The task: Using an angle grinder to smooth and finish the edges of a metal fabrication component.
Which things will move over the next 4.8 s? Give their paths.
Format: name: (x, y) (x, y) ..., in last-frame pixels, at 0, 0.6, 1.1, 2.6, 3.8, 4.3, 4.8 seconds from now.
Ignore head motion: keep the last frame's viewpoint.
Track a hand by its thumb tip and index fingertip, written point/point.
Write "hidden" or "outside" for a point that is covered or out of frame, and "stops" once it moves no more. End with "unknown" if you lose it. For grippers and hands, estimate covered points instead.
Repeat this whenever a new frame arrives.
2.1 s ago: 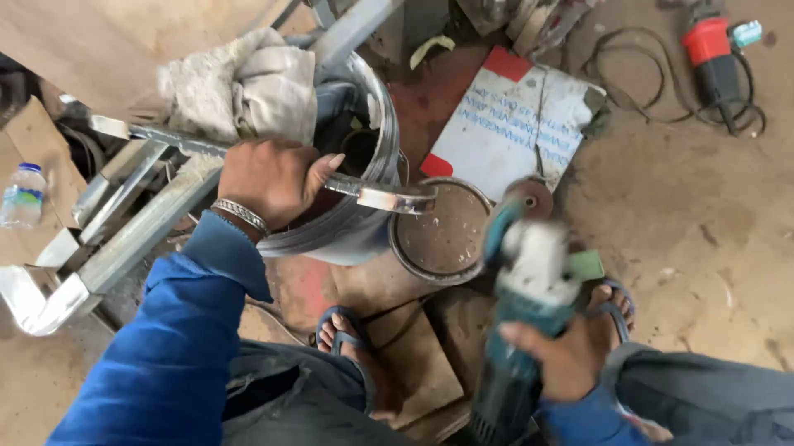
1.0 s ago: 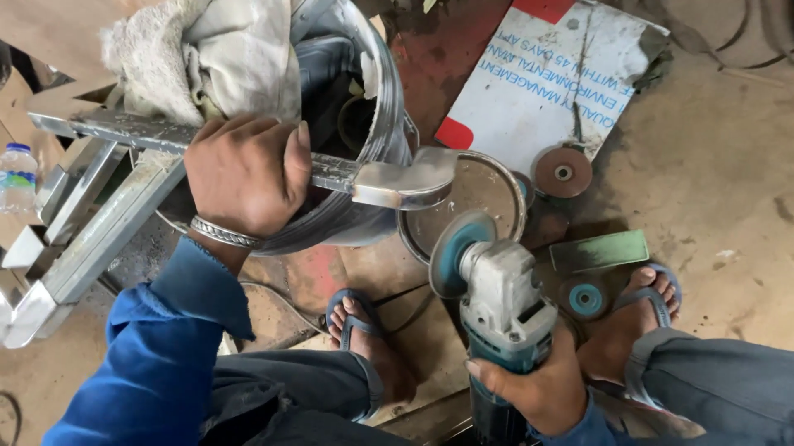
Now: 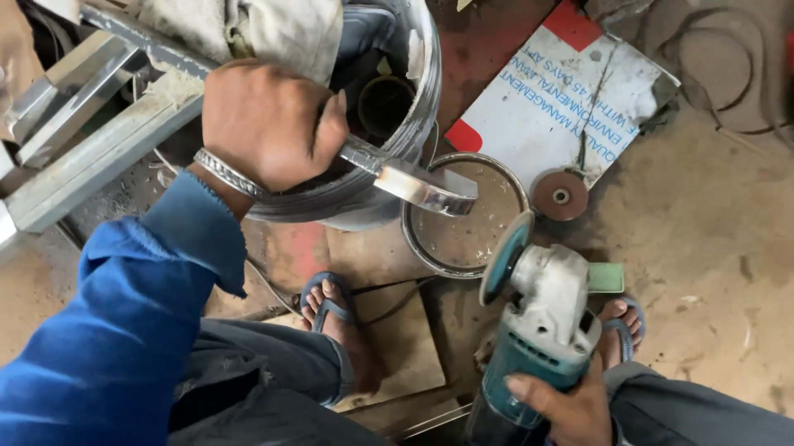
teal angle grinder: (541, 334) (521, 341) (497, 341) (489, 335) (495, 331) (497, 325) (503, 333)
metal frame with curved polished ends: (198, 68) (196, 71) (197, 71) (210, 66) (213, 67) (220, 70) (224, 68)
left hand: (343, 96)/(297, 133) (337, 102)/(298, 137) (332, 109)/(302, 136) (330, 111)/(297, 142) (331, 112)/(294, 143) (330, 114)/(299, 144) (333, 118)/(297, 145)
right hand: (502, 376)/(537, 317) (491, 370)/(540, 316) (472, 365)/(502, 300) (463, 363)/(477, 307) (481, 362)/(477, 299) (484, 350)/(475, 301) (488, 368)/(468, 327)

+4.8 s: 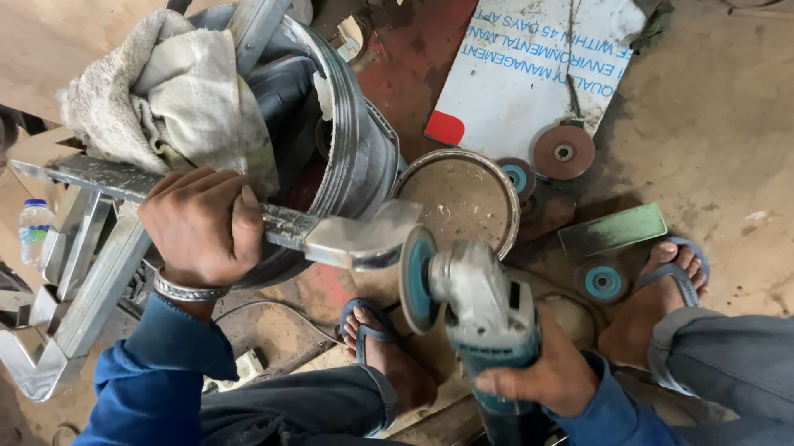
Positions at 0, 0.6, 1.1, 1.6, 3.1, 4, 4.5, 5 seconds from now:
right hand: (478, 377)/(460, 335) (475, 380)/(463, 347) (477, 394)/(457, 350) (473, 385)/(460, 333) (464, 390)/(510, 331) (482, 360)/(496, 291) (478, 380)/(467, 309) (480, 366)/(466, 316)

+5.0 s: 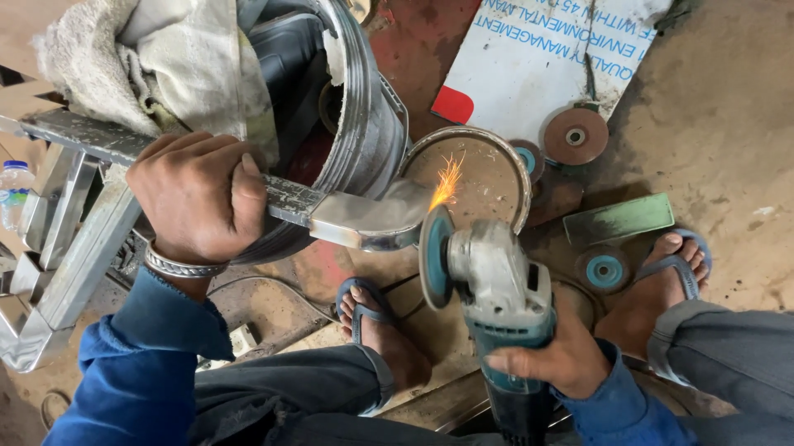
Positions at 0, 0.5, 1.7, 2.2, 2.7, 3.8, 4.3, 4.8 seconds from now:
teal angle grinder: (506, 320) (509, 308) (507, 325) (507, 314) (511, 317) (506, 323) (509, 340) (499, 328)
metal frame with curved polished ends: (129, 149) (132, 147) (150, 145) (152, 144) (145, 144) (143, 145) (127, 150) (130, 148)
left hand: (254, 158)/(251, 188) (254, 162)/(239, 195) (257, 166)/(265, 183) (261, 166)/(266, 182) (260, 167)/(266, 184) (259, 169)/(263, 183) (249, 148)/(232, 189) (248, 150)/(227, 191)
right hand: (490, 356)/(475, 302) (496, 335)/(484, 280) (502, 359)/(482, 295) (501, 344)/(482, 285) (508, 351)/(481, 310) (499, 351)/(476, 280) (487, 397)/(486, 333) (482, 357)/(472, 320)

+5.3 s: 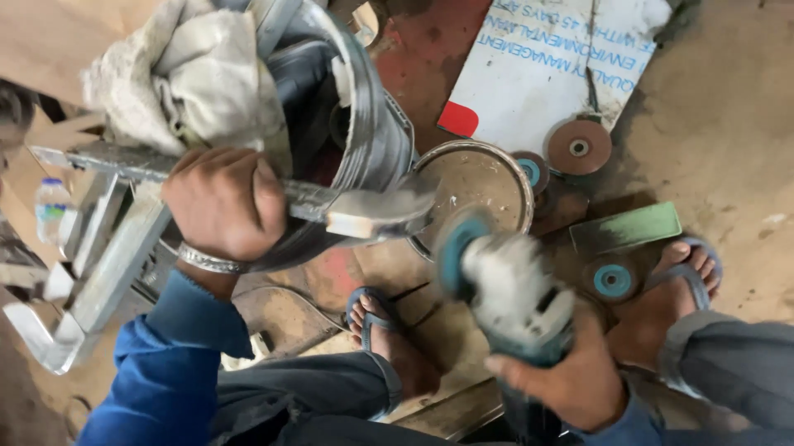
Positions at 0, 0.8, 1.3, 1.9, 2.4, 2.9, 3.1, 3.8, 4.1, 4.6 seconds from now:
teal angle grinder: (524, 322) (525, 299) (553, 300) (550, 313) (559, 312) (555, 312) (552, 313) (523, 321) (490, 323) (504, 320)
metal frame with curved polished ends: (164, 168) (172, 180) (210, 190) hidden hidden (205, 198) (178, 190) (173, 183) (173, 184) (180, 183)
left hand: (268, 167)/(262, 192) (287, 162)/(280, 177) (296, 159)/(279, 181) unknown
right hand: (497, 360)/(537, 299) (481, 349)/(558, 286) (504, 344)/(573, 287) (511, 347)/(545, 292) (521, 353)/(565, 289) (522, 349)/(551, 271) (525, 354)/(588, 255) (486, 372)/(546, 309) (456, 369)/(550, 281) (478, 379)/(538, 308)

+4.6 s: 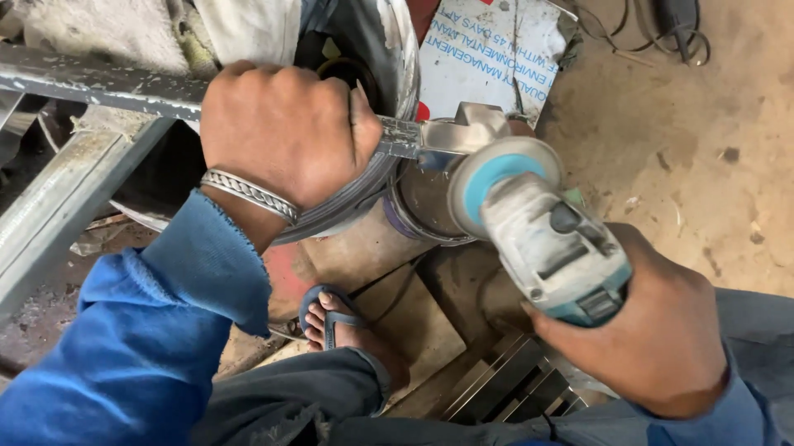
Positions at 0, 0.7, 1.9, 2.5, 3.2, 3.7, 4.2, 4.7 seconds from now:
teal angle grinder: (556, 250) (569, 246) (578, 249) (574, 249) (570, 246) (534, 257) (557, 248) (507, 281)
metal frame with curved polished ends: (189, 98) (184, 101) (185, 97) (187, 92) (194, 88) (197, 82) (200, 78) (189, 87)
left hand: (359, 94)/(322, 122) (363, 97)/(322, 123) (353, 92)/(320, 117) (354, 91)/(319, 120) (352, 87)/(316, 124) (345, 91)/(316, 125) (339, 91)/(307, 126) (347, 93)/(314, 118)
right hand: (537, 309)/(585, 234) (544, 312)/(600, 222) (545, 293)/(555, 236) (557, 285)/(571, 193) (536, 304)/(531, 252) (514, 313)/(531, 270) (545, 280)/(537, 219) (491, 332)/(519, 269)

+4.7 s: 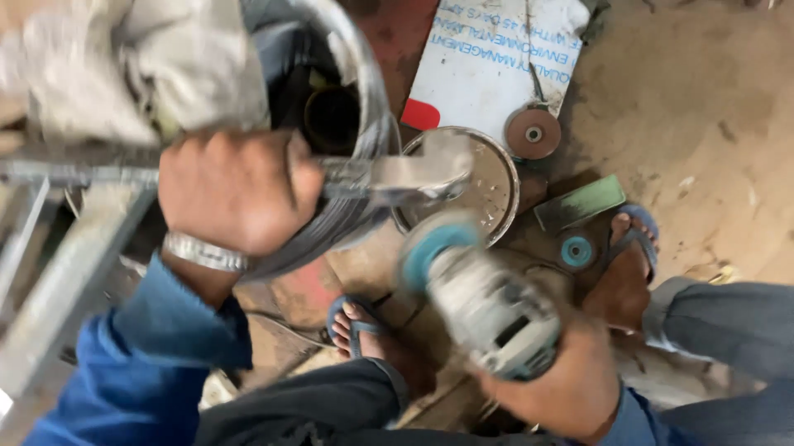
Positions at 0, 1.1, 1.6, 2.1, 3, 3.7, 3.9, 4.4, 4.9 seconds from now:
teal angle grinder: (491, 310) (481, 297) (482, 290) (501, 309) (531, 279) (507, 279) (542, 276) (540, 274) (508, 285)
left hand: (301, 145)/(278, 170) (312, 144)/(285, 167) (315, 141)/(287, 162) (313, 136)/(286, 163) (314, 130)/(278, 164) stops
right hand: (474, 364)/(505, 296) (475, 342)/(517, 274) (477, 339)/(512, 266) (497, 355)/(526, 294) (496, 343)/(511, 298) (485, 343)/(513, 283) (508, 340)/(518, 281) (505, 339)/(528, 293) (489, 340)/(525, 262)

